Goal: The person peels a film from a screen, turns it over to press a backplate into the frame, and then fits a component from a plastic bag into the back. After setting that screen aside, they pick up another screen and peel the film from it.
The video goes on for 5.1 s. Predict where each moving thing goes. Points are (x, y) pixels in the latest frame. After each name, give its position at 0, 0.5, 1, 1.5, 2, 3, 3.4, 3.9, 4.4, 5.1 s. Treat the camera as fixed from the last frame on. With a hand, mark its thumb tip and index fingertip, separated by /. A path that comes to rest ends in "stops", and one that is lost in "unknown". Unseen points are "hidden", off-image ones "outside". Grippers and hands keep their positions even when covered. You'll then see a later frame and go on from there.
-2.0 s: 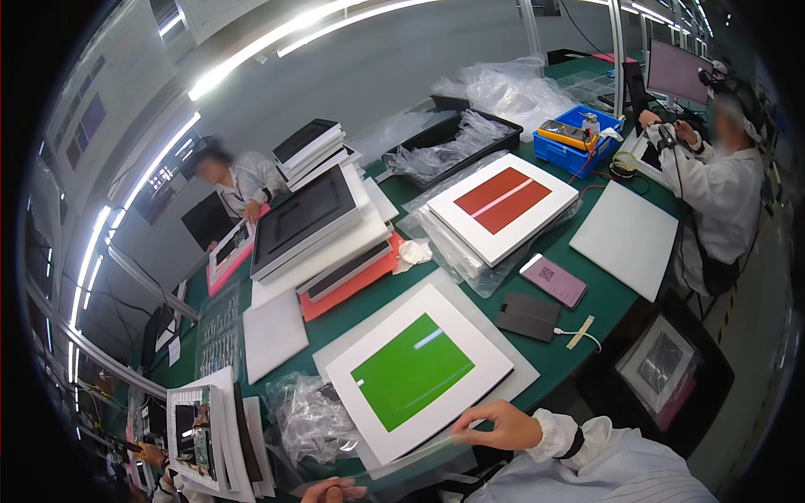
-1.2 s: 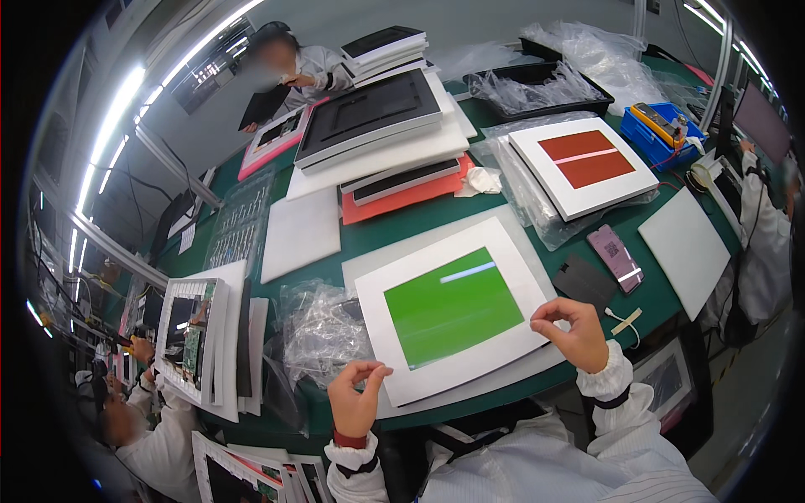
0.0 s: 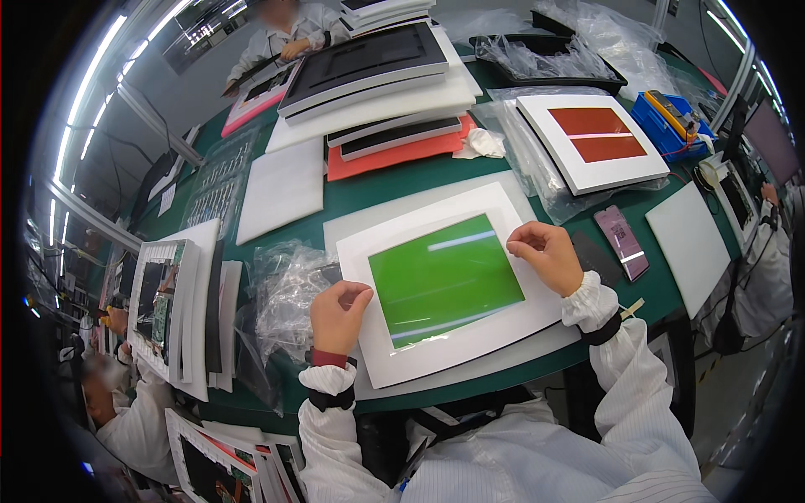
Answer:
clear protective film: (445, 284) (446, 284) (446, 282) (447, 284) (447, 287) (449, 306) (450, 317) stops
left hand: (368, 292)/(366, 291) (370, 291)/(367, 289) (370, 292)/(366, 287) (369, 290)/(367, 288) (368, 317)/(367, 312) (379, 351)/(378, 340) (386, 372)/(384, 365) (397, 389)/(393, 382) stops

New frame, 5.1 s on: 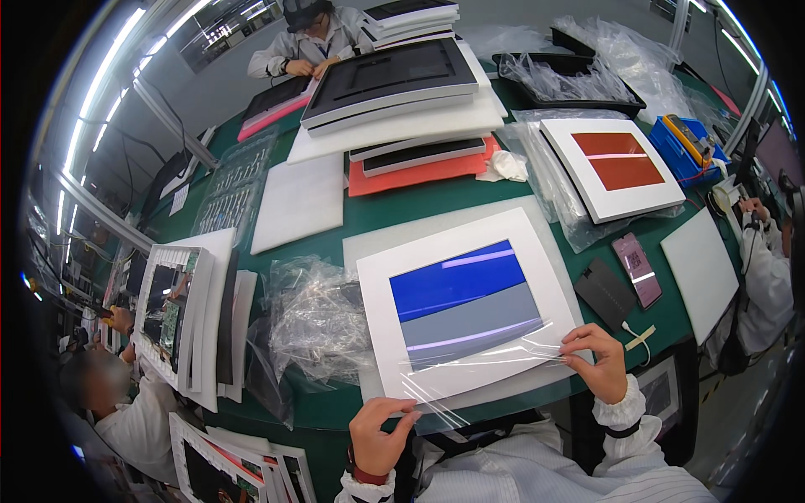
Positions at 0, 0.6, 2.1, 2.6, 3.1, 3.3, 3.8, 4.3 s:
clear protective film: (473, 347) (467, 308) (467, 308) (467, 308) (466, 301) stops
left hand: (417, 412)/(412, 403) (414, 412)/(403, 391) (423, 417)/(421, 404) (374, 341)/(370, 322) (372, 292)/(369, 307) (376, 291)/(364, 302) (374, 294)/(369, 302) (368, 293)/(367, 292)
right hand: (566, 361)/(565, 349) (567, 358)/(567, 336) (554, 387)/(547, 382) (553, 267)/(550, 248) (541, 244)/(541, 245) (539, 239)/(542, 245) (534, 235)/(543, 243) (545, 223)/(534, 233)

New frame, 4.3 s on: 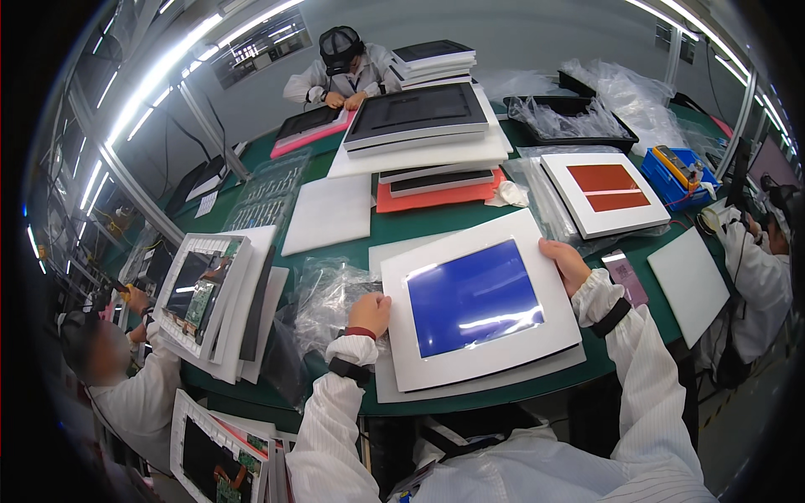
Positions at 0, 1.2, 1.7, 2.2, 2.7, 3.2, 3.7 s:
white-framed display screen with black back: (474, 298) (483, 326) (478, 329) (481, 334) stops
left hand: (386, 297)/(384, 299) (403, 374)/(410, 364) (409, 370)/(424, 346) (467, 284)/(463, 268) stops
right hand: (541, 239)/(531, 250) (580, 346)/(569, 334) (571, 342)/(561, 337) (493, 289)/(486, 278) (492, 291)/(485, 278) (495, 287)/(484, 281) (498, 286)/(484, 280)

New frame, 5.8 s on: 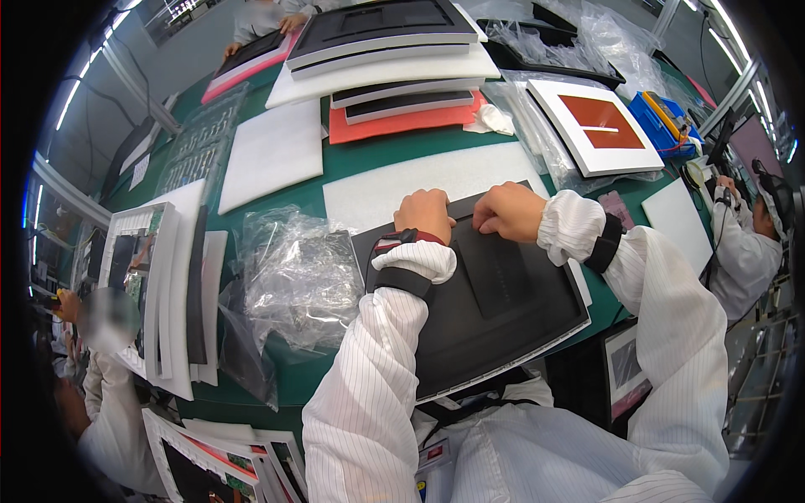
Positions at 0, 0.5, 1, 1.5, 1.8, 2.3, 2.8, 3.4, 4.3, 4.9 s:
small black cover plate: (492, 267) (528, 241) (522, 254) (493, 240) (464, 220) (372, 307) (390, 294) (384, 292) (433, 252) (466, 250)
small clear plastic bag: hidden hidden hidden hidden hidden hidden hidden (303, 271) (340, 261) (358, 255)
left hand: (446, 221)/(440, 203) (394, 246)/(388, 213) (287, 295)/(280, 283) (300, 302)/(292, 299) (302, 293)/(297, 292) (301, 288)/(285, 267) (274, 276)/(245, 260) (285, 276)/(252, 263) (281, 281)/(258, 273) (284, 280)/(259, 268)
right hand: (489, 227)/(483, 223) (563, 202)/(555, 196) (559, 220)/(553, 213) (482, 196)/(465, 202) (427, 195)/(411, 220) (310, 274)/(315, 269) (314, 275)/(326, 268) (323, 255)/(330, 262) (384, 208)/(384, 223) (416, 192)/(412, 208)

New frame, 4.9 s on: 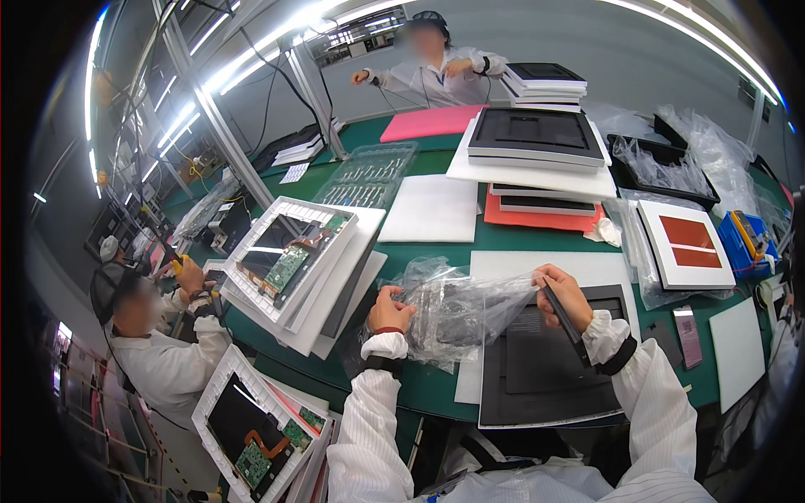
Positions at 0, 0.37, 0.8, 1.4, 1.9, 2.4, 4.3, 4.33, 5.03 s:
small black cover plate: (563, 322) (565, 327) (555, 352) (520, 352) (503, 348) (507, 349) (642, 342) (640, 344) (606, 323)
small clear plastic bag: (484, 307) (489, 307) (476, 309) (459, 311) (452, 314) (446, 308) (550, 315) (549, 318) (542, 274)
left hand: (415, 308)/(398, 292) (415, 310)/(402, 291) (457, 282)/(454, 267) (452, 294)/(451, 290) (456, 298)/(454, 290) (434, 273)/(434, 260) (517, 308)/(527, 305) (513, 298)/(519, 293) (520, 252)/(513, 240)
right hand: (541, 272)/(536, 283) (541, 274)/(538, 286) (523, 299)/(520, 305) (483, 304)/(483, 308) (467, 302)/(473, 305) (471, 303)/(476, 304) (617, 286)/(593, 297) (618, 289)/(593, 301) (626, 282)/(605, 295)

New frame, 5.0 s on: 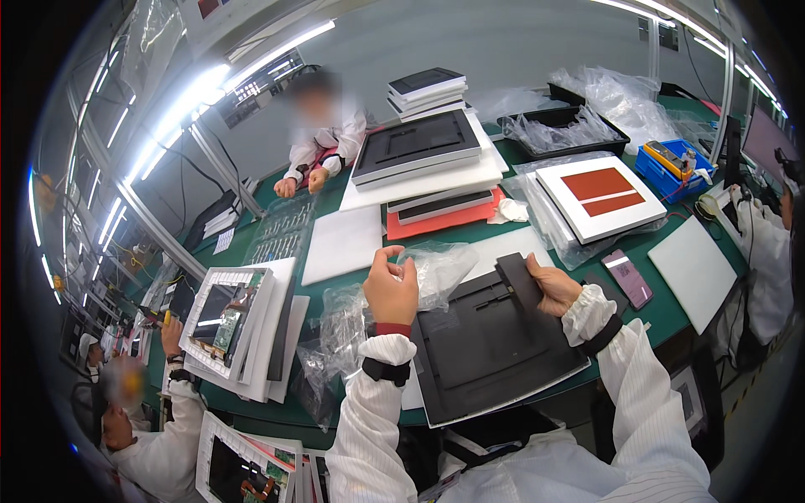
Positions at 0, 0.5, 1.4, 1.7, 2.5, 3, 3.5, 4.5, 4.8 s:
small black cover plate: (526, 297) (487, 343) (479, 300) (477, 286) (481, 278) (450, 256) (456, 280) (426, 266) (420, 309)
small clear plastic bag: (438, 273) (448, 299) (454, 276) (470, 270) (481, 273) (454, 268) (468, 290) (429, 252) (431, 287)
left hand: (409, 259)/(401, 251) (434, 272)/(433, 271) (449, 304)/(449, 298) (459, 310)/(459, 305) (483, 302)/(480, 296) (410, 267)/(390, 251) (432, 280)/(413, 248) (425, 284)/(427, 270) (398, 289)/(423, 276)
right hand: (533, 252)/(516, 271) (510, 327)/(497, 320) (495, 289)/(506, 270) (500, 284)/(494, 281) (486, 277)/(477, 273) (479, 272)/(476, 233) (490, 284)/(473, 251) (461, 254)/(456, 238) (439, 226)/(433, 221)

